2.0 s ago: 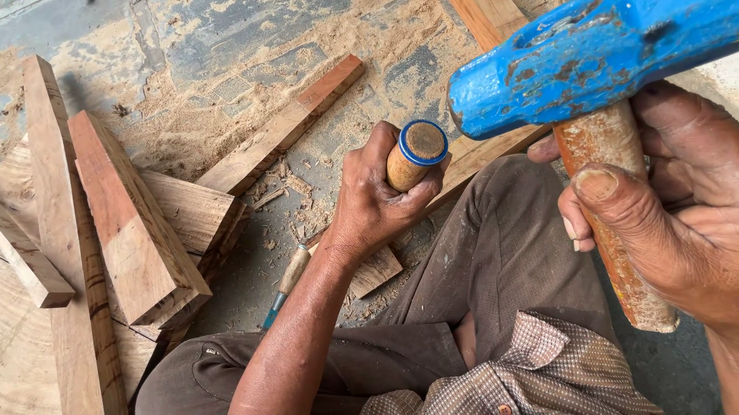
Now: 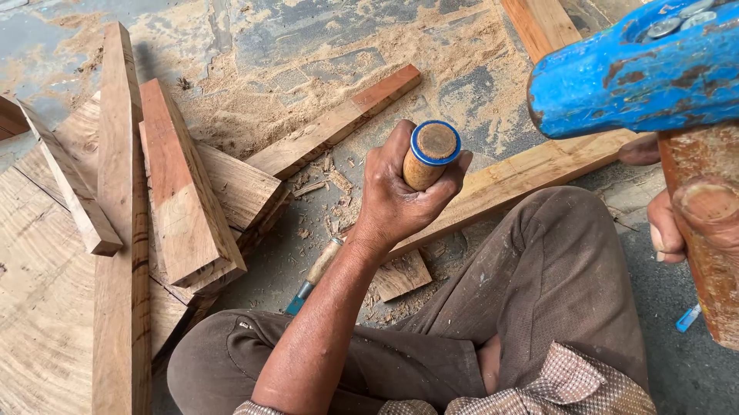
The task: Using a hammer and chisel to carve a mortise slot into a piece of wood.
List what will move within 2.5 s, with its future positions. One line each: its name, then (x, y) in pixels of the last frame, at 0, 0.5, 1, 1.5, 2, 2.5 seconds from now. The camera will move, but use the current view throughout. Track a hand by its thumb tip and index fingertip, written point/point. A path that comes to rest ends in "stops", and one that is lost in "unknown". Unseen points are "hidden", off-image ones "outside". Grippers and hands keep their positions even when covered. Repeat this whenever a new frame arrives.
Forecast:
blue-headed hammer: hidden (685, 135) (565, 166) (533, 167) (546, 145) (563, 208)
chisel with blue-ringed wooden handle: (427, 159) (451, 170) (420, 185) (412, 189) (414, 182) (411, 169)
left hand: (469, 163)/(437, 157) (479, 179)/(450, 163) (456, 183)/(426, 173) (447, 192)/(424, 176) (445, 183)/(423, 178) (443, 164)/(415, 167)

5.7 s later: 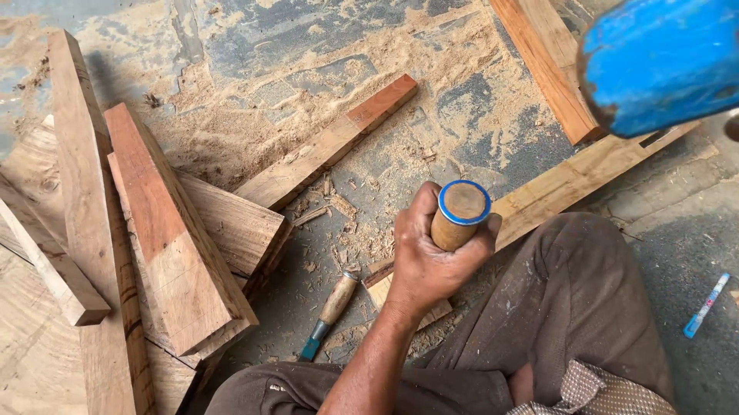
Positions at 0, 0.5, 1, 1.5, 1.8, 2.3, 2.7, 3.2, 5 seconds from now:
blue-headed hammer: (676, 69) (635, 138) (598, 199) (556, 304) (526, 260) (523, 256) (544, 274) (552, 217) (662, 157)
chisel with blue-ringed wooden handle: (456, 219) (459, 221) (467, 241) (483, 234) (330, 227) (369, 225) (416, 210) (449, 261) (425, 244)
left hand: (489, 221)/(457, 218) (496, 224)/(465, 220) (494, 254)/(464, 237) (498, 265)/(477, 238) (393, 213)/(371, 206) (410, 216)/(371, 213) (456, 215)/(413, 207) (489, 261)/(452, 251) (467, 241)/(431, 241)

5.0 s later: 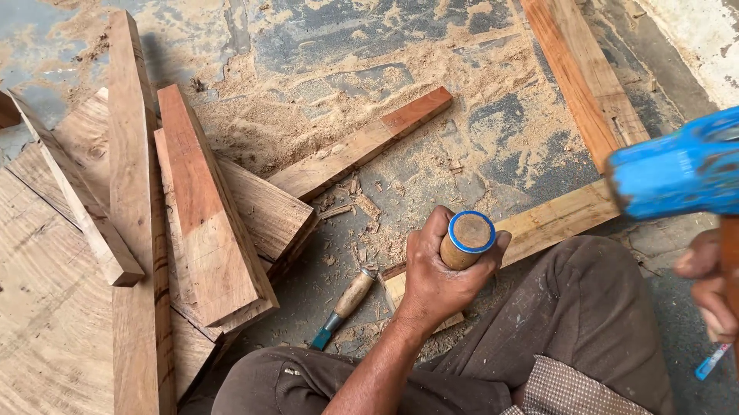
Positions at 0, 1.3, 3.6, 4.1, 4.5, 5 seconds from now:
blue-headed hammer: (704, 190) (510, 272) (685, 245) (570, 243) (559, 270) (451, 333)
chisel with blue-ringed wooden handle: (464, 242) (392, 148) (479, 244) (453, 251) (383, 226) (375, 211)
left hand: (507, 242)/(470, 239) (423, 143)/(390, 151) (510, 256)/(481, 239) (488, 267)/(463, 248) (422, 200)/(405, 210) (396, 211)/(373, 207)
right hand: (702, 265)/(693, 282) (505, 289)/(500, 275) (685, 302)/(655, 278) (595, 294)/(605, 252) (569, 305)/(553, 268) (461, 359)/(449, 331)

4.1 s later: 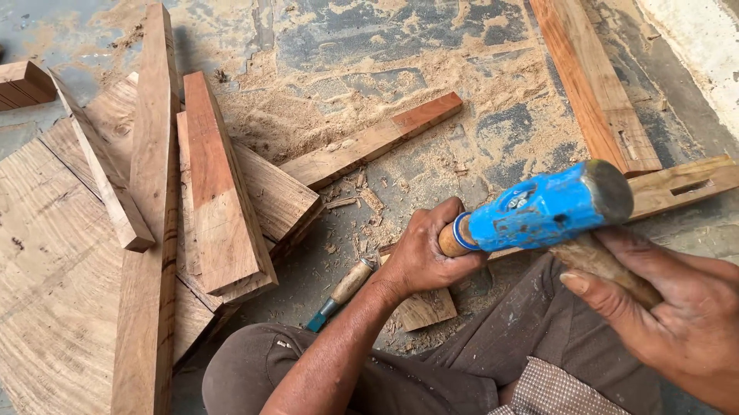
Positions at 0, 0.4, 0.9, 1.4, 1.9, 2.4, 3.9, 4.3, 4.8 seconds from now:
blue-headed hammer: (568, 234) (561, 268) (454, 331) (466, 319) (466, 319) (453, 325) (676, 204) (579, 207) (617, 285)
chisel with blue-ringed wooden handle: (455, 237) (389, 210) (386, 209) (386, 217) (355, 222) stops
chisel with teal band and metal ring: (341, 296) (341, 296) (341, 296) (355, 277) (368, 258) (387, 151) (437, 211) (418, 211) (387, 236)
left hand: (488, 255)/(465, 236) (428, 187)/(412, 197) (408, 207)/(386, 202) (382, 223)/(376, 214) (376, 276)/(362, 269) (424, 152)/(403, 135) (471, 217)/(443, 212) (459, 216)/(434, 212) (421, 209)/(404, 219)
right hand: (591, 284)/(604, 246) (569, 302)/(557, 268) (462, 356)/(453, 330) (522, 328)/(512, 319) (556, 346)/(538, 323) (469, 375)/(462, 319) (685, 180)/(673, 179) (564, 253)/(572, 241) (603, 314)/(609, 313)

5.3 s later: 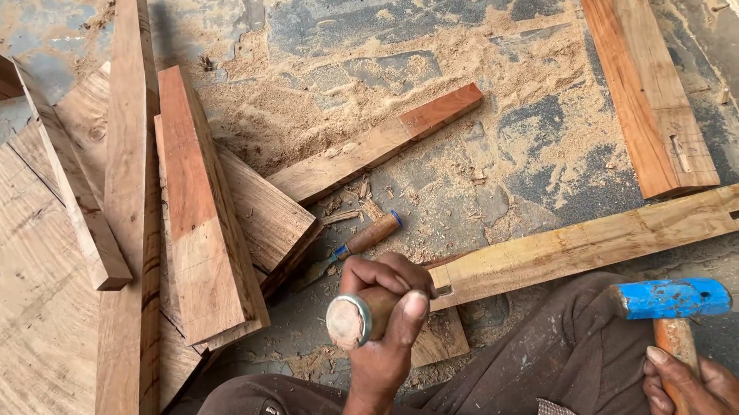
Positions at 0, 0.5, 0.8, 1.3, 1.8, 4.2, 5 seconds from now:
blue-headed hammer: (672, 329) (673, 328) (668, 329) (738, 335) outside hidden hidden
chisel with teal band and metal ring: (367, 314) (375, 281) (387, 277) (439, 295) (441, 281) (526, 316) (503, 297)
left hand: (425, 291)/(398, 288) (422, 265)/(385, 253) (431, 264)/(413, 256) (490, 292)/(463, 297) (490, 280)/(463, 285) (652, 351)/(653, 336) (557, 281)/(550, 262)
right hand: (652, 353)/(652, 366) (657, 353)/(658, 366) (649, 351)/(648, 368) (705, 355)/(688, 358) outside unknown

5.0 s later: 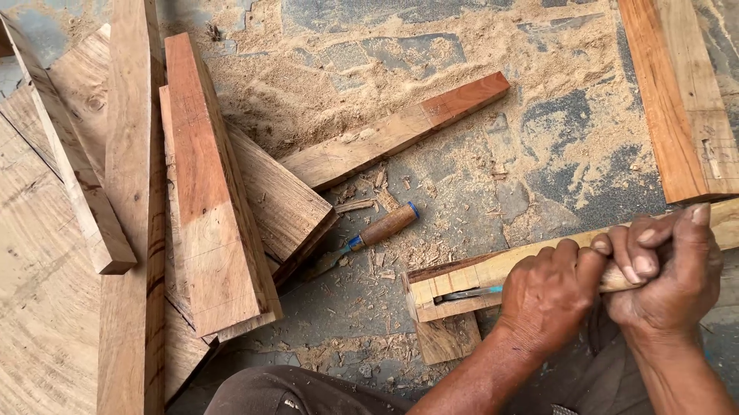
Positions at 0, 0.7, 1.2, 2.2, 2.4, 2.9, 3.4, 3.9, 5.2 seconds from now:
chisel with teal band and metal ring: (531, 287) (559, 297) (583, 307) (396, 244) (389, 233) (387, 232) (392, 246) hidden (339, 327)
long pale beam with mortise slots: (595, 244) (595, 244) (595, 244) (595, 244) (595, 244) (655, 240) (655, 244) (689, 257) (721, 281)
left hand: (586, 272)/(583, 253) (571, 287)/(556, 268) (585, 291)/(576, 275) (425, 234)/(396, 222) (435, 237)/(387, 221) (399, 233)/(381, 221) (429, 240)/(398, 250) (446, 300)/(399, 242) (431, 322)/(425, 269)
right hand: (709, 213)/(650, 258) (731, 236)/(653, 276) (719, 229)/(682, 262) (395, 408)/(381, 380) (437, 388)/(428, 371) (549, 302)/(538, 223) (548, 291)/(541, 231) (549, 300)/(550, 233) (564, 305)/(559, 250)

